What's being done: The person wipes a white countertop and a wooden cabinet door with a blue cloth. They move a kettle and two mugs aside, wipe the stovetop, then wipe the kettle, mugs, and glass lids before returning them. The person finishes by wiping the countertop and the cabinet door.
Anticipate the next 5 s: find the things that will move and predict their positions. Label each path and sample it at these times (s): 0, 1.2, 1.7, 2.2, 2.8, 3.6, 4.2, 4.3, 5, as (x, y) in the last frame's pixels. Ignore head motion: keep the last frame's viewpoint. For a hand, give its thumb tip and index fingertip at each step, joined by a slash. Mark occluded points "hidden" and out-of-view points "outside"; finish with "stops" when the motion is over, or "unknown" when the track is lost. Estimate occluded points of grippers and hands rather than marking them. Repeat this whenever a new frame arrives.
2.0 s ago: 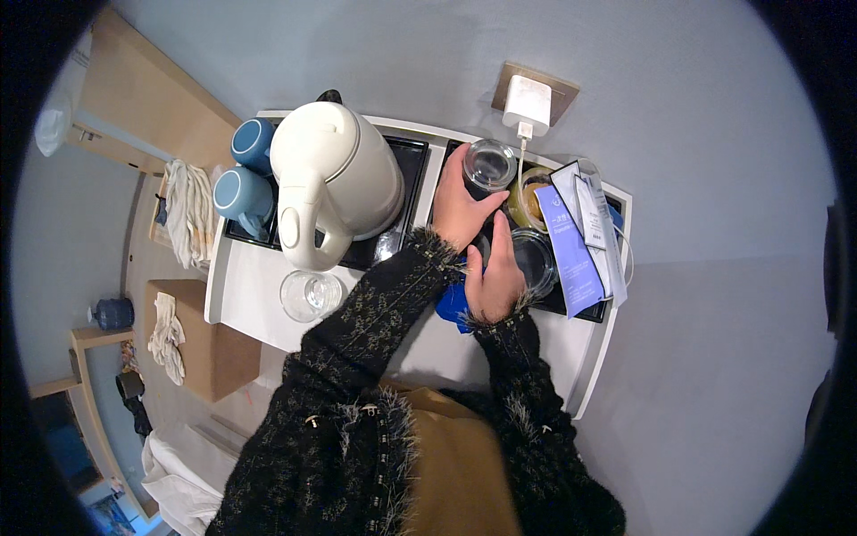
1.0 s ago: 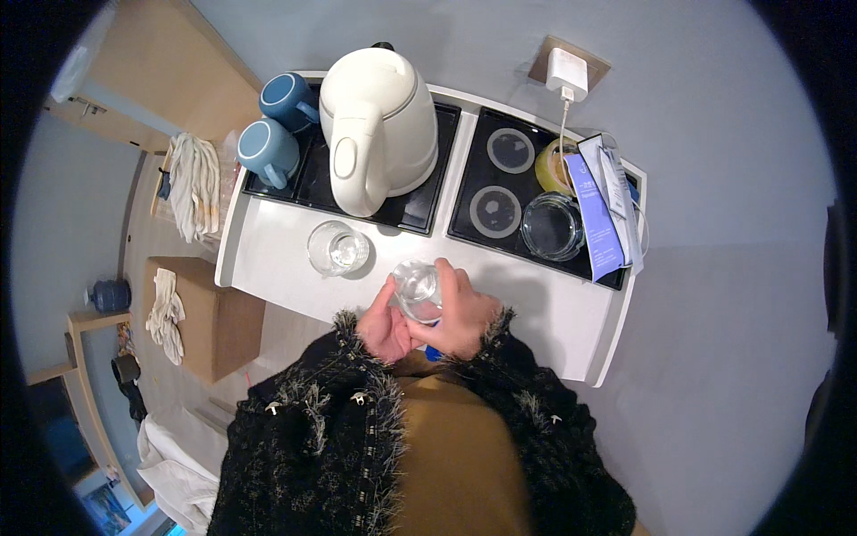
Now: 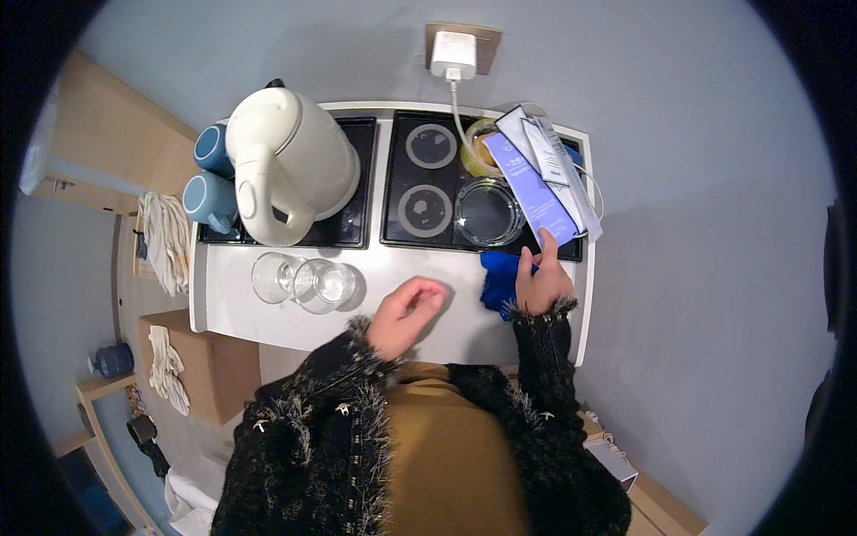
round glass ashtray: (489, 212) (487, 231) (483, 279) (473, 278) (458, 276) (458, 259) (473, 304) (469, 305) (450, 291)
blue cloth: (502, 281) (502, 281) (486, 301) (448, 302) (463, 292) (435, 308) (455, 267) (452, 271) (498, 219)
left hand: (438, 299)/(443, 295) (465, 275)/(473, 259) (459, 320)/(465, 306) (447, 325)/(458, 313) (425, 292)/(439, 294) (419, 290)/(432, 296) (456, 330)/(462, 329) (459, 334)/(463, 324) (431, 334)/(437, 321)
right hand: (525, 251)/(542, 231) (534, 239)/(552, 223) (513, 319)/(520, 299) (471, 340)/(470, 301) (491, 324)/(487, 284) (465, 335)/(459, 293) (478, 300)/(483, 257) (475, 301)/(480, 260) (508, 249)/(517, 227)

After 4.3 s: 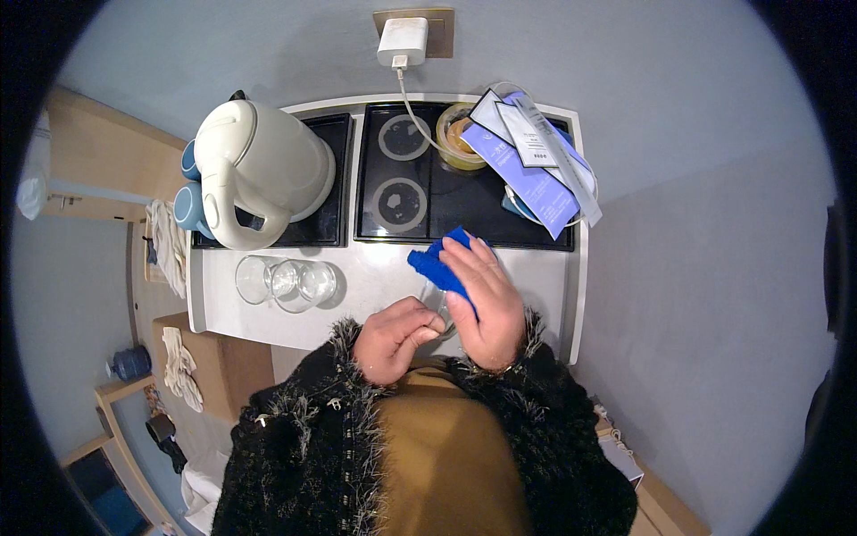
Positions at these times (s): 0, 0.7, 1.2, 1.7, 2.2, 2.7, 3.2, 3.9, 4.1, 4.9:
round glass ashtray: (437, 303) (426, 287) (424, 292) (424, 290) (423, 291) (425, 286) (422, 282) (420, 271) (437, 237) (476, 213)
blue cloth: (442, 264) (486, 207) (471, 190) (489, 214) (470, 221) (479, 224) (493, 227) (508, 225) (507, 215) (497, 273)
left hand: (433, 333)/(437, 321) (412, 331)/(418, 318) (413, 336)/(416, 323) (414, 335)/(419, 320) (413, 336)/(419, 321) (411, 331)/(417, 317) (411, 325)/(418, 310) (405, 318)/(408, 305) (422, 286)/(425, 268) (465, 259)/(475, 241)
right hand: (445, 298)/(446, 255) (487, 241)/(495, 217) (467, 212)/(472, 188) (478, 235)/(483, 214) (459, 245)/(457, 223) (479, 253)/(476, 236) (484, 254)/(485, 234) (498, 249)/(499, 228) (480, 242)/(475, 218) (502, 296)/(498, 278)

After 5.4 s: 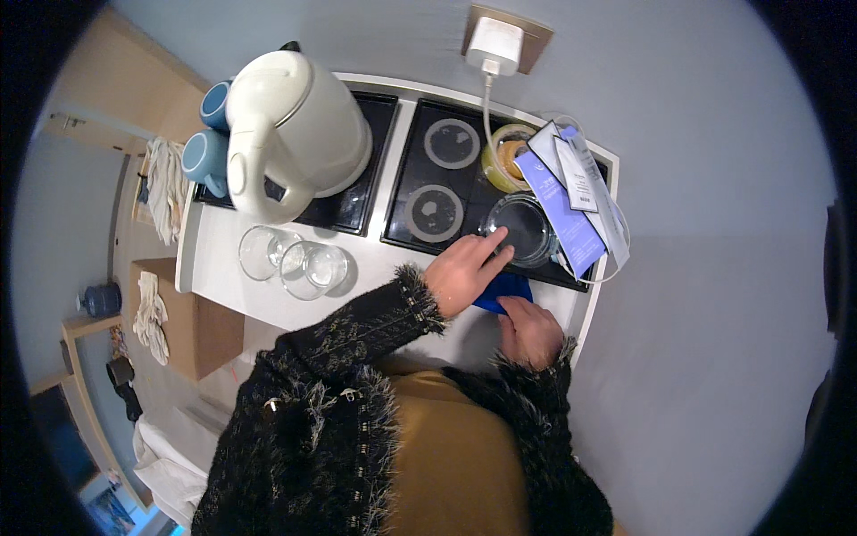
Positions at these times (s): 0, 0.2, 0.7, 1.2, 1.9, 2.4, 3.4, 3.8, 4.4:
blue cloth: (505, 293) (495, 289) (456, 268) (425, 208) (452, 170) (437, 185) (447, 135) (449, 208) (464, 213)
left hand: (487, 273)/(509, 248) (448, 309)/(466, 285) (311, 318)/(299, 303) (380, 302)/(379, 263) (369, 311)/(371, 259) (372, 306)/(377, 262) (406, 284)/(409, 248) stops
right hand: (503, 317)/(502, 299) (502, 313)/(504, 294) (472, 269)/(480, 257) (425, 237)/(419, 211) (450, 191)/(446, 173) (426, 212)/(422, 188) (441, 164)/(435, 140) (449, 237)/(438, 209) (466, 241)/(464, 214)

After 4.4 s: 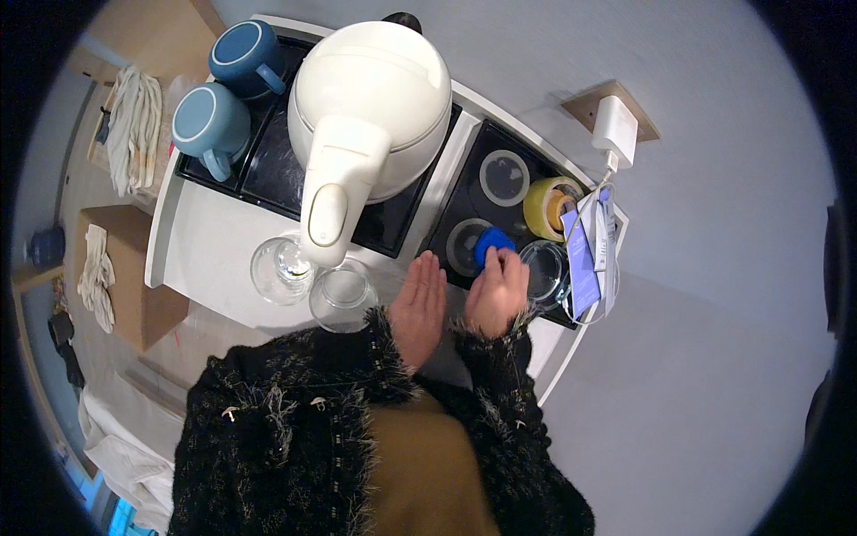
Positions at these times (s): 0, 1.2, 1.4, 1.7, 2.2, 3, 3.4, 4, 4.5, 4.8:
clear drinking glass: (344, 293) (344, 293) (344, 293) (344, 293) (344, 293) (390, 324) (417, 359) (422, 351) (428, 350) (385, 327)
blue cloth: (493, 245) (497, 150) (484, 173) (470, 224) (436, 313) (416, 326) (443, 325) (459, 317) (473, 319) (415, 326)
left hand: (427, 306)/(434, 269) (420, 299)/(430, 266) (412, 284)/(427, 257) (426, 293)/(433, 261) (362, 330)/(365, 282) (411, 364)/(394, 275) (411, 393)/(382, 274) (414, 389)/(397, 314) (406, 334)/(434, 291) (379, 292)/(417, 273)
right hand: (489, 272)/(493, 246) (488, 167)/(489, 158) (472, 204)/(471, 182) (464, 254)/(458, 231) (444, 317)/(442, 301) (425, 365)/(431, 355) (481, 338)/(457, 305) (432, 383)/(468, 298) (439, 353)/(474, 316) (418, 382)/(418, 369)

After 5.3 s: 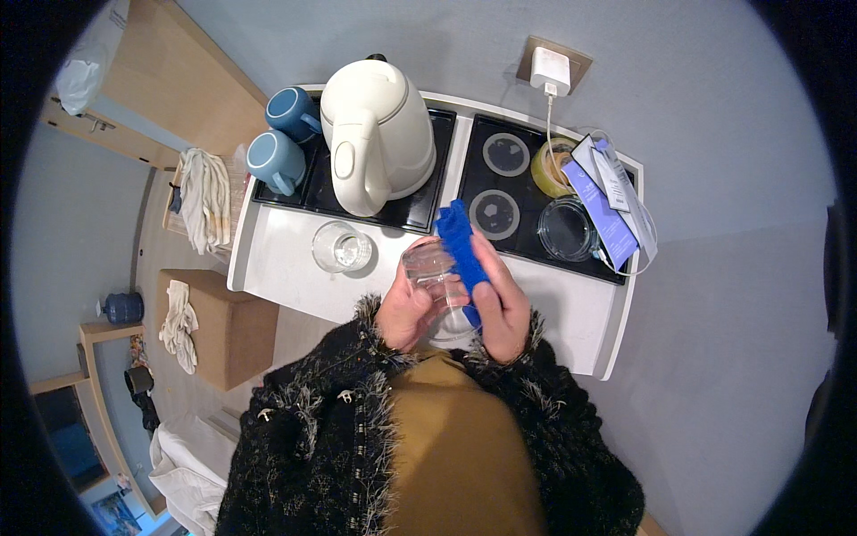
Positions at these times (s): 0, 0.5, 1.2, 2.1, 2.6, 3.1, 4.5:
clear drinking glass: (438, 287) (443, 287) (461, 220) (499, 171) (517, 144) (516, 142) (497, 143)
clear drinking glass: (341, 248) (341, 248) (341, 248) (341, 248) (341, 248) (341, 248) (400, 285)
blue cloth: (461, 255) (477, 253) (484, 234) (517, 221) (514, 218) (517, 220) (405, 263)
left hand: (427, 285)/(431, 234) (477, 329)/(426, 243) (461, 240)/(445, 202) (514, 209)/(476, 157) (530, 183)/(501, 131) (517, 179)/(484, 131) (435, 314)/(405, 249)
right hand: (473, 286)/(470, 244) (493, 273)/(472, 247) (490, 279)/(494, 238) (520, 250)/(524, 219) (520, 216)/(531, 196) (525, 219)/(532, 199) (422, 310)/(415, 264)

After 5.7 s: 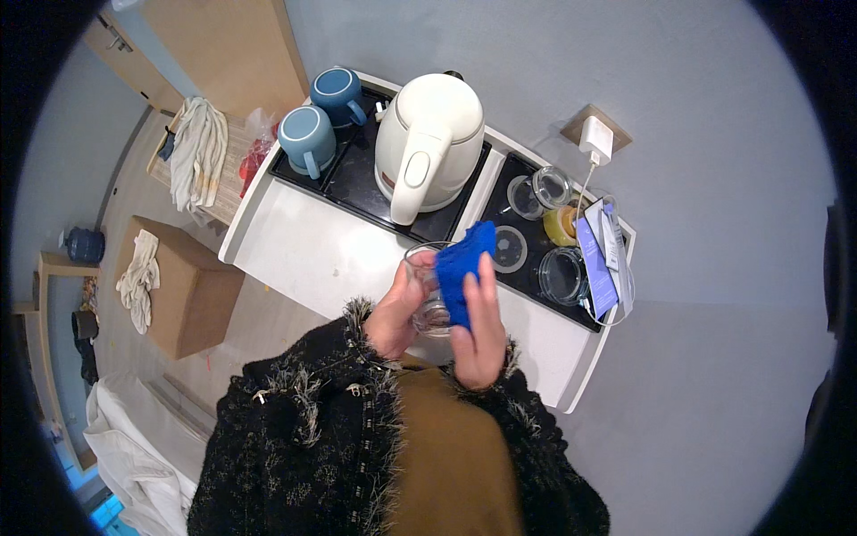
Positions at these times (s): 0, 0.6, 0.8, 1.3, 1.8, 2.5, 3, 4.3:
clear drinking glass: (430, 291) (423, 292) (451, 307) (460, 294) (472, 300) (442, 302) (444, 326) (508, 240)
blue cloth: (465, 269) (452, 275) (480, 259) (493, 285) (502, 281) (460, 266) (447, 285) (517, 304)
left hand: (415, 265)/(440, 251) (427, 291)/(442, 259) (417, 284)/(441, 255) (425, 275)/(440, 251) (459, 349)/(463, 265) (427, 268)/(448, 254) (457, 351)/(460, 274) (511, 272)/(506, 208)
right hand: (456, 326)/(468, 272) (455, 327)/(460, 276) (500, 308)/(482, 259) (426, 338)/(497, 271) (469, 330)/(517, 273) (465, 314)/(460, 277) (459, 323)/(454, 295) (537, 315)/(533, 299)

